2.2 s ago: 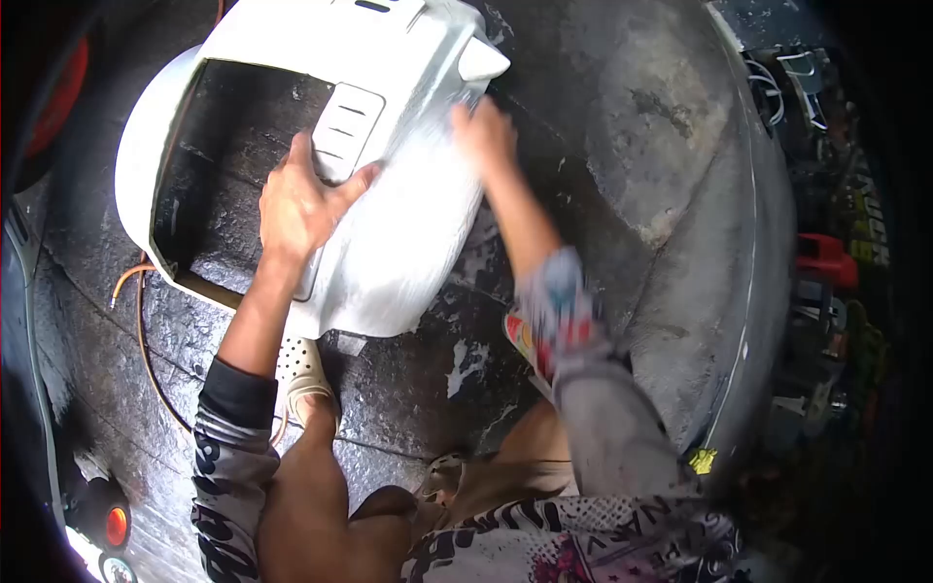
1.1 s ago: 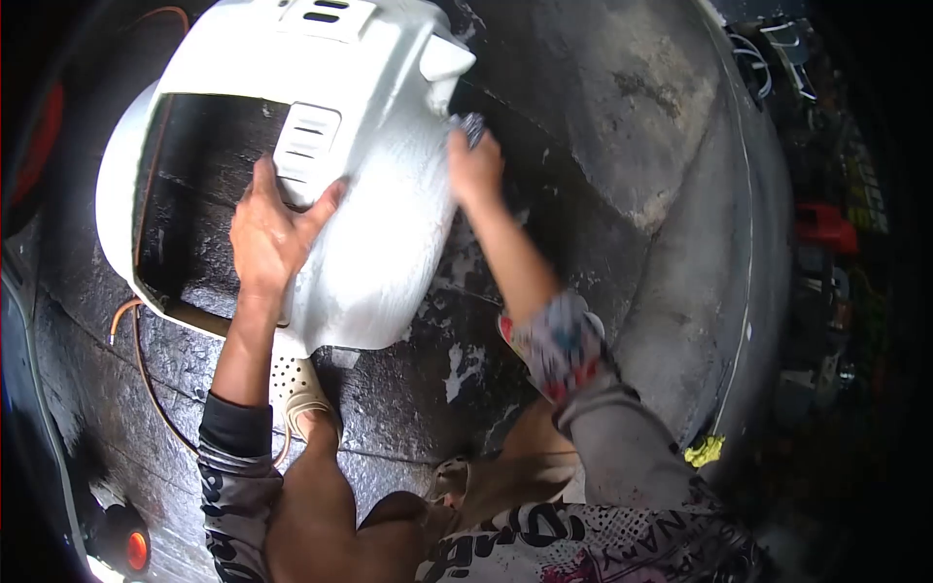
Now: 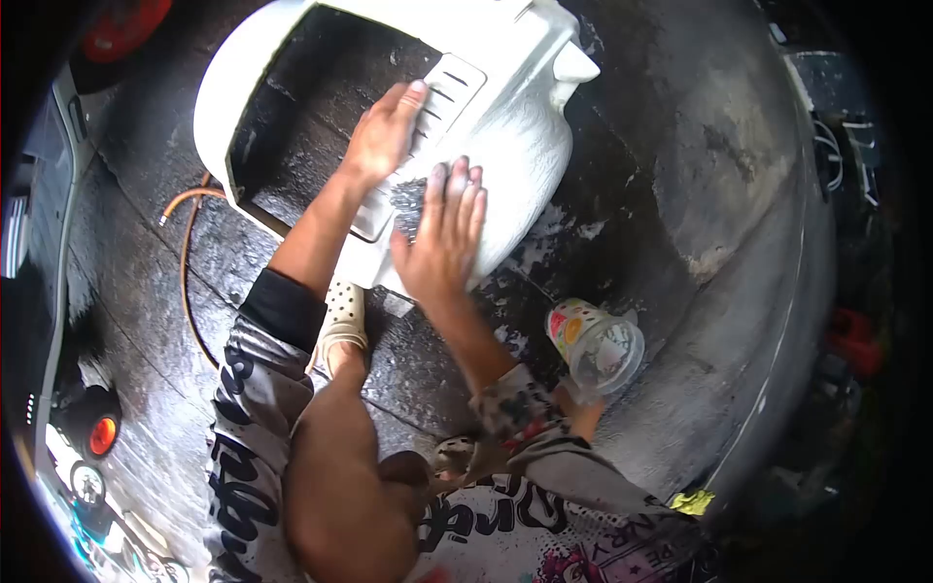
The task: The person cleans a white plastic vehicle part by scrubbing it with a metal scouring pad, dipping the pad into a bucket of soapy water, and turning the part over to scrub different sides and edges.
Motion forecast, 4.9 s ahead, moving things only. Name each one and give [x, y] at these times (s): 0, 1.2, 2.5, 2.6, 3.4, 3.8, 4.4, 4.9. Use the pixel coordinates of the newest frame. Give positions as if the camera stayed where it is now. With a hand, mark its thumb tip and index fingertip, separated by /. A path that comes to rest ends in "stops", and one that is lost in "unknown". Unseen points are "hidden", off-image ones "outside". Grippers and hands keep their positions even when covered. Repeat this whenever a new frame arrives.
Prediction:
white plastic vehicle body panel: [423, 124] [490, 95] [517, 59] [513, 58] [497, 59] [500, 60] [480, 60] [461, 67]
metal scouring pad: [415, 204] [553, 115] [633, 124] [599, 189] [524, 190] [499, 197] [498, 152] [527, 125]
left hand: [419, 88]/[416, 105] [502, 140]/[504, 141] [528, 140]/[525, 131] [523, 142]/[522, 129] [486, 106]/[513, 111] [474, 94]/[526, 126] [475, 87]/[532, 137] [474, 91]/[537, 141]
right hand: [393, 223]/[441, 165] [536, 113]/[570, 93] [632, 119]/[634, 125] [606, 176]/[603, 167] [519, 173]/[547, 158] [487, 196]/[498, 179] [478, 148]/[478, 129] [501, 132]/[504, 109]

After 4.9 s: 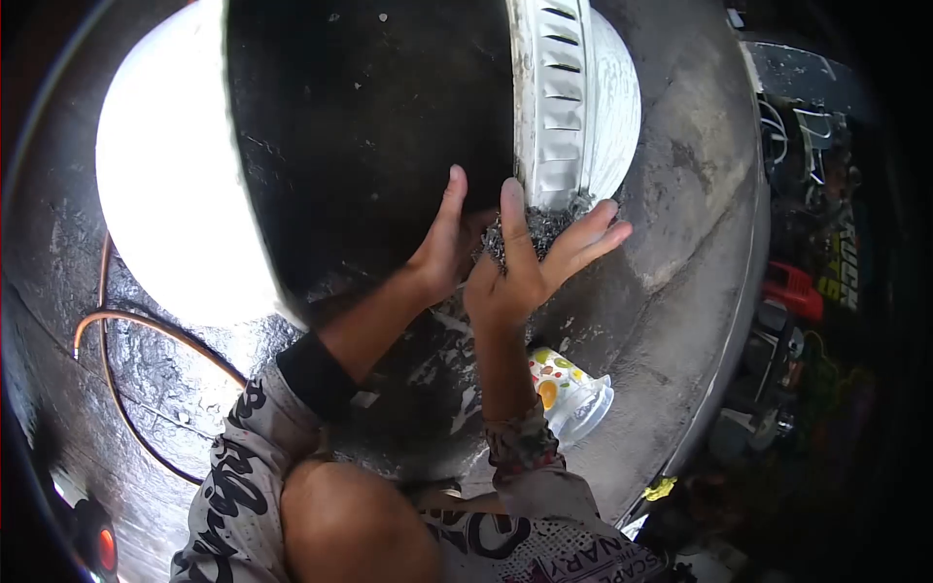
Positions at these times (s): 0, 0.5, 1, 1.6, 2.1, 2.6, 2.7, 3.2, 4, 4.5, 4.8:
white plastic vehicle body panel: [423, 117] [499, 129] [500, 149] [501, 157] [520, 190] [508, 187] [517, 203] [592, 176] [638, 274] [590, 225] [555, 184]
metal scouring pad: [532, 236] [503, 281] [547, 252] [632, 407] [563, 400] [532, 398] [554, 398] [615, 374] [568, 444] [552, 462] [614, 438]
left hand: [448, 164]/[519, 215] [490, 204]/[502, 200] [516, 200]/[493, 181] [430, 284]/[418, 268] [479, 349]/[485, 319] [544, 291]/[530, 243] [556, 312]/[542, 244] [616, 347]/[634, 238] [655, 457]/[702, 307] [636, 460]/[679, 280] [556, 464]/[677, 272]
right hand: [494, 245]/[497, 203] [488, 273]/[522, 250] [549, 240]/[567, 232] [630, 410]/[639, 398] [560, 410]/[566, 394] [540, 406]/[539, 382] [550, 412]/[559, 384] [581, 376]/[639, 368] [558, 442]/[591, 442] [539, 458]/[576, 464] [593, 433]/[633, 437]

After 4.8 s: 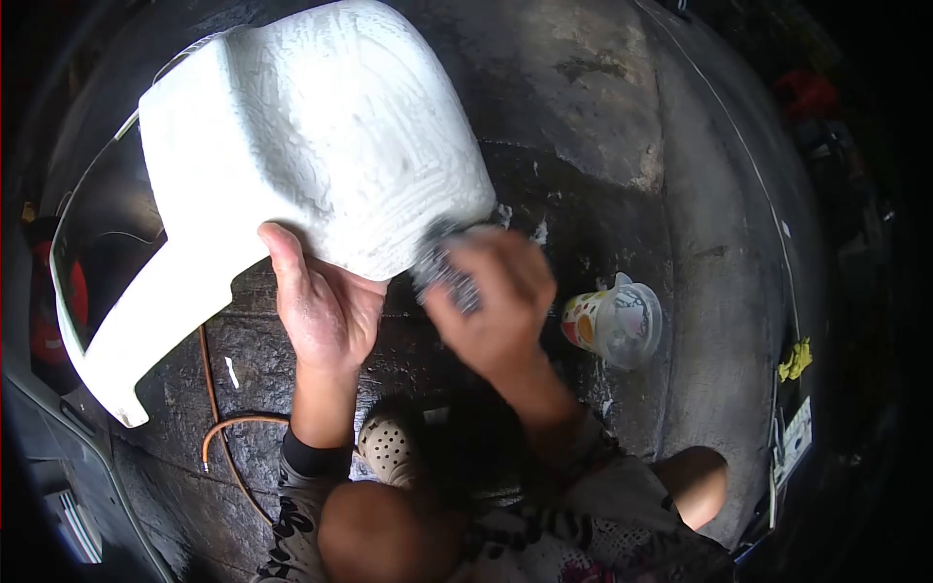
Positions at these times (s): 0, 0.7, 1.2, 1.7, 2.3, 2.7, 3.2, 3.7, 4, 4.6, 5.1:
white plastic vehicle body panel: [270, 189] [263, 194] [207, 225] [193, 239] [197, 244] [208, 231] [199, 228] [219, 217] [229, 215] [250, 210] [253, 222]
metal scouring pad: [449, 265] [421, 301] [452, 275] [327, 301] [324, 305] [263, 296] [333, 299] [364, 267] [452, 252] [401, 264] [364, 303]
left hand: [243, 238]/[309, 167] [245, 249]/[295, 182] [213, 283]/[263, 198] [208, 297]/[251, 207] [215, 313]/[268, 226] [215, 342]/[239, 246] [169, 353]/[255, 215] [202, 360]/[254, 245] [205, 343]/[258, 230] [204, 379]/[278, 232] [218, 354]/[286, 237]
right hand: [436, 274]/[448, 250] [410, 313]/[428, 294] [455, 311]/[427, 279] [353, 344]/[331, 329] [340, 354]/[323, 335] [272, 338]/[262, 323] [335, 331]/[328, 311] [353, 305]/[335, 271] [434, 269]/[440, 239] [386, 293]/[385, 264] [370, 346]/[346, 303]

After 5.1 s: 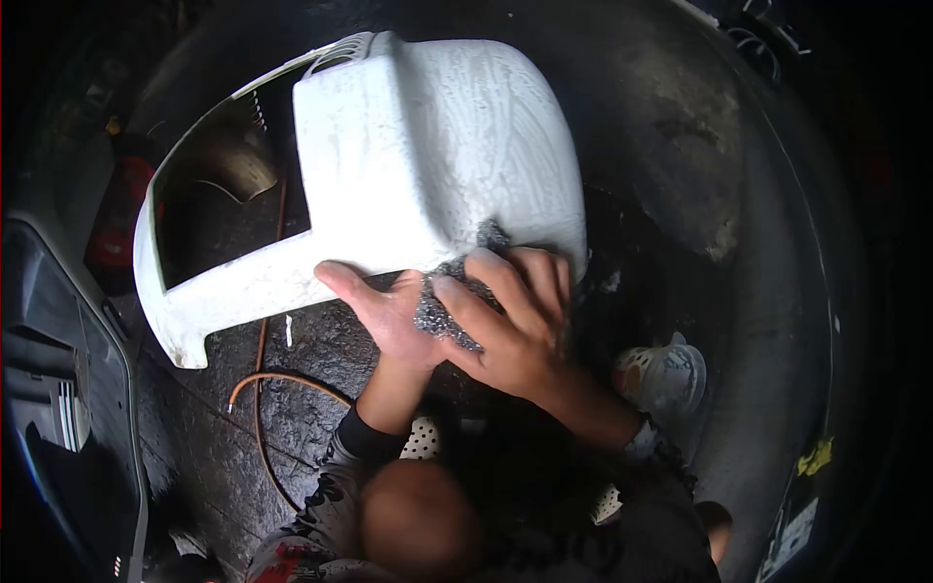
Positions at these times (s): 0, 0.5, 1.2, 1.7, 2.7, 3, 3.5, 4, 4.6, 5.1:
white plastic vehicle body panel: [364, 197] [309, 220] [285, 212] [278, 214] [259, 195] [267, 200] [231, 216] [281, 176] [341, 176] [419, 114]
metal scouring pad: [458, 291] [474, 269] [357, 238] [404, 236] [331, 210] [322, 211] [270, 214] [181, 267] [447, 112] [619, 176]
left hand: [299, 302]/[395, 218] [240, 302]/[310, 203] [210, 283]/[264, 169] [196, 333]/[244, 195] [157, 352]/[165, 207] [156, 355]/[169, 221] [185, 308]/[202, 211] [198, 311]/[199, 224] [183, 305]/[216, 199] [226, 267]/[286, 124]
right hand: [450, 332]/[445, 286] [460, 293]/[447, 261] [361, 256]/[345, 236] [405, 273]/[389, 253] [330, 250]/[334, 242] [322, 245]/[314, 240] [267, 238]/[263, 214] [172, 272]/[189, 260] [434, 120]/[445, 102] [616, 167]/[643, 143]

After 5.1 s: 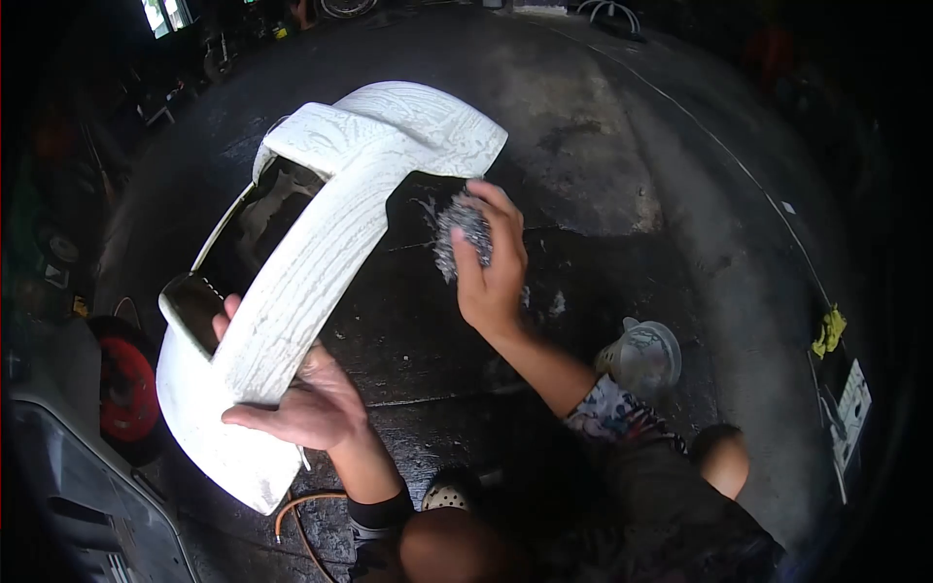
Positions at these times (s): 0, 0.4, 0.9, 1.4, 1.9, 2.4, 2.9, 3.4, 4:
white plastic vehicle body panel: [299, 270] [385, 294] [463, 298] [496, 305] [468, 304] [504, 322] [521, 329] [502, 336] [518, 339]
metal scouring pad: [461, 238] [462, 300] [519, 308] [616, 338] [616, 383] [576, 436] [525, 397] [518, 445] [515, 446]
left hand: [219, 413]/[221, 309] [459, 378]/[420, 335] [500, 512]/[501, 498] [534, 374]/[525, 371] [542, 386]/[528, 377] [530, 400]/[523, 395] [539, 397]/[529, 388] [526, 420]/[516, 422] [530, 419]/[524, 418]
right hand: [456, 231]/[467, 201] [446, 271]/[433, 251] [512, 279]/[498, 267] [614, 347]/[622, 323] [606, 384]/[612, 374] [575, 442]/[576, 428] [519, 406]/[535, 391] [506, 454]/[519, 440] [504, 452]/[515, 440]

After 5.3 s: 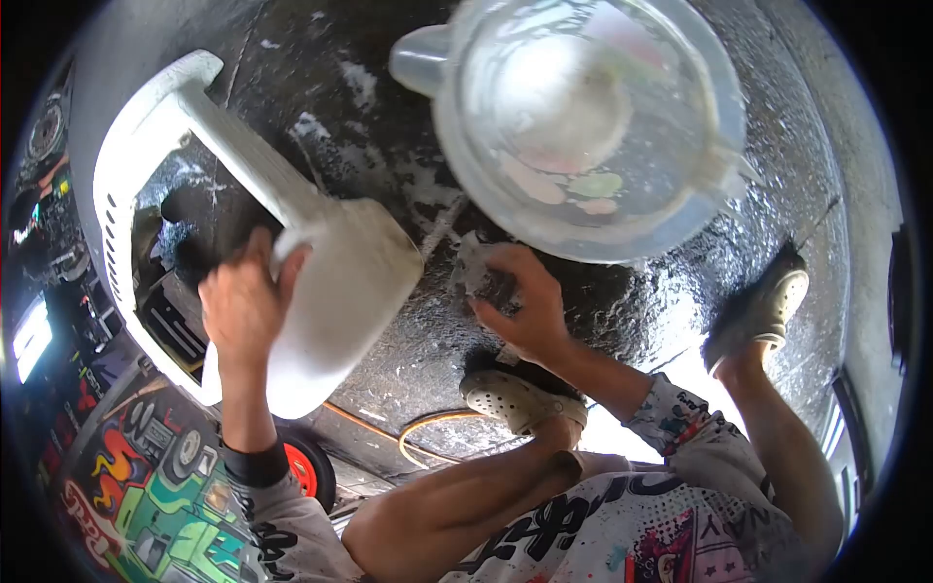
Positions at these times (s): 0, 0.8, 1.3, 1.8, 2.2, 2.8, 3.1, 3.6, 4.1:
white plastic vehicle body panel: [255, 240] [261, 272] [263, 272] [268, 269] [263, 294] [242, 308] [237, 312] [202, 353] [177, 381]
metal scouring pad: [485, 277] [370, 195] [375, 224] [400, 250] [362, 242] [387, 330] [385, 349] [346, 310] [303, 432]
left hand: [303, 247]/[264, 254] [401, 286]/[379, 262] [415, 275]/[404, 253] [430, 310]/[409, 281] [414, 365]/[369, 313] [387, 362]/[367, 330] [387, 363]/[360, 321] [295, 393]/[318, 312] [264, 436]/[267, 362]
right hand: [483, 299]/[490, 262] [368, 194]/[366, 158] [374, 228]/[363, 204] [397, 239]/[391, 217] [370, 251]/[356, 229] [394, 322]/[369, 304] [376, 323]/[353, 304] [350, 316]/[325, 298] [323, 423]/[285, 436]

